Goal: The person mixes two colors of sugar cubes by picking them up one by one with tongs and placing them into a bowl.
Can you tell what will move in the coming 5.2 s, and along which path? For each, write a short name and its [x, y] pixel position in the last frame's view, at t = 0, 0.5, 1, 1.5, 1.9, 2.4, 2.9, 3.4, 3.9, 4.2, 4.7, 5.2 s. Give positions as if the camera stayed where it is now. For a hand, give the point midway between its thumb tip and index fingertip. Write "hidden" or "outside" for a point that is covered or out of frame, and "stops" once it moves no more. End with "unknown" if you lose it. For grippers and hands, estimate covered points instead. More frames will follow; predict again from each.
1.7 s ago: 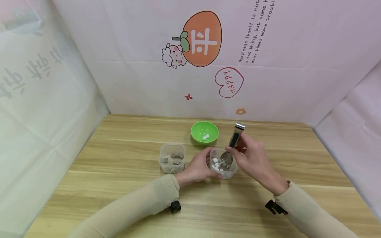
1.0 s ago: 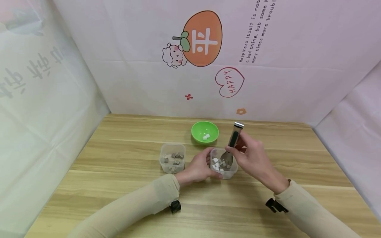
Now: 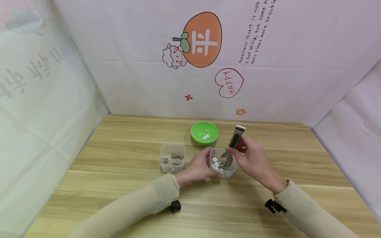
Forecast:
metal tongs with dark green grip: [232, 145] [239, 140] [240, 123] [224, 114] [220, 114] [220, 115] [235, 119] [239, 138] [233, 146] [232, 147] [228, 147] [233, 148]
white sugar cube: [223, 162] [225, 157] [223, 141] [212, 134] [210, 134] [208, 136] stops
right hand: [233, 148] [241, 140] [241, 120] [225, 111] [221, 112] [221, 112] [236, 117] [240, 139] [234, 148] [233, 149] [230, 150] [233, 150]

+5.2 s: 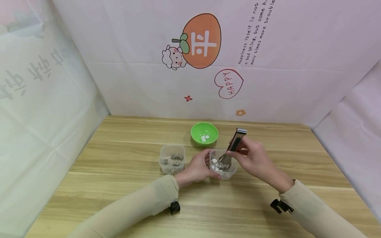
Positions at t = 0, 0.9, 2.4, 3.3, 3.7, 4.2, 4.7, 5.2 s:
metal tongs with dark green grip: [232, 149] [234, 145] [236, 116] [220, 114] [219, 116] [234, 116] [239, 134] [230, 144]
white sugar cube: hidden [221, 163] [216, 137] [208, 136] [206, 138] stops
right hand: [232, 151] [235, 145] [237, 113] [221, 113] [221, 114] [234, 114] [240, 134] [231, 145]

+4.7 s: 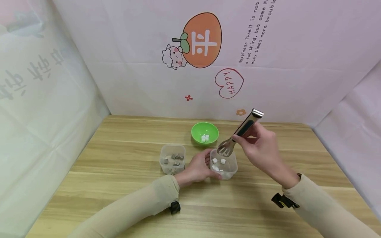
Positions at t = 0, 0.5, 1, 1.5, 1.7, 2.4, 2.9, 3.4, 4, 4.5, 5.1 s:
metal tongs with dark green grip: [239, 134] [230, 144] [223, 145] [225, 146] [225, 147] [224, 146] [232, 142] [242, 133] [238, 120] [225, 110] [215, 112]
white sugar cube: [215, 161] [215, 161] [216, 161] [217, 161] [217, 162] [217, 162] [220, 160] [223, 153] [219, 141] [208, 132] [204, 134]
right hand: [240, 134] [232, 145] [224, 146] [225, 147] [226, 147] [225, 146] [234, 141] [243, 133] [239, 116] [226, 106] [218, 111]

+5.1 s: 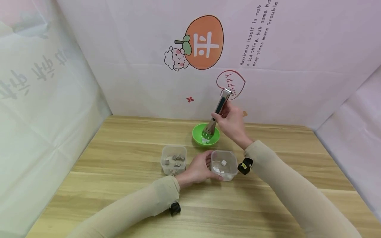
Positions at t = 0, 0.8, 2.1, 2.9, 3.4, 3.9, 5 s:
metal tongs with dark green grip: [217, 114] [221, 115] [251, 129] [242, 141] [238, 144] stops
right hand: [219, 112] [222, 112] [250, 128] [243, 142] [239, 145] stops

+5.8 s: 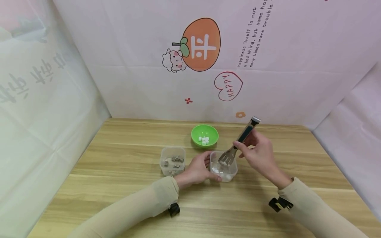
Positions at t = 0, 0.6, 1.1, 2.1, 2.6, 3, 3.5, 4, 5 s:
metal tongs with dark green grip: [239, 142] [243, 135] [240, 123] [217, 115] [218, 116] [228, 119] [239, 130] [236, 142] [232, 146]
white sugar cube: [224, 162] [224, 157] [221, 146] [205, 138] [205, 140] hidden hidden hidden hidden
right hand: [240, 142] [244, 133] [240, 120] [218, 114] [219, 114] [230, 115] [239, 126] [236, 140] [232, 146]

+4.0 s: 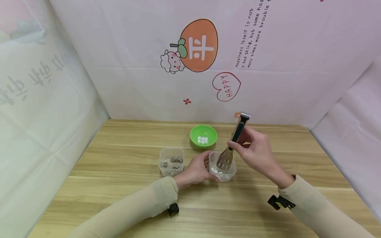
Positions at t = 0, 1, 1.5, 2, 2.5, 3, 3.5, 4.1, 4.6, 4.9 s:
metal tongs with dark green grip: [234, 141] [230, 146] [231, 144] [229, 145] [230, 145] [239, 136] [237, 122] [226, 114] [217, 112] [214, 112]
white sugar cube: [220, 173] [220, 173] [220, 167] [221, 166] [221, 165] [223, 159] [219, 146] [213, 137] [206, 134] [205, 133]
right hand: [234, 140] [230, 146] [232, 144] [230, 145] [231, 144] [240, 134] [237, 118] [226, 110] [218, 110] [215, 110]

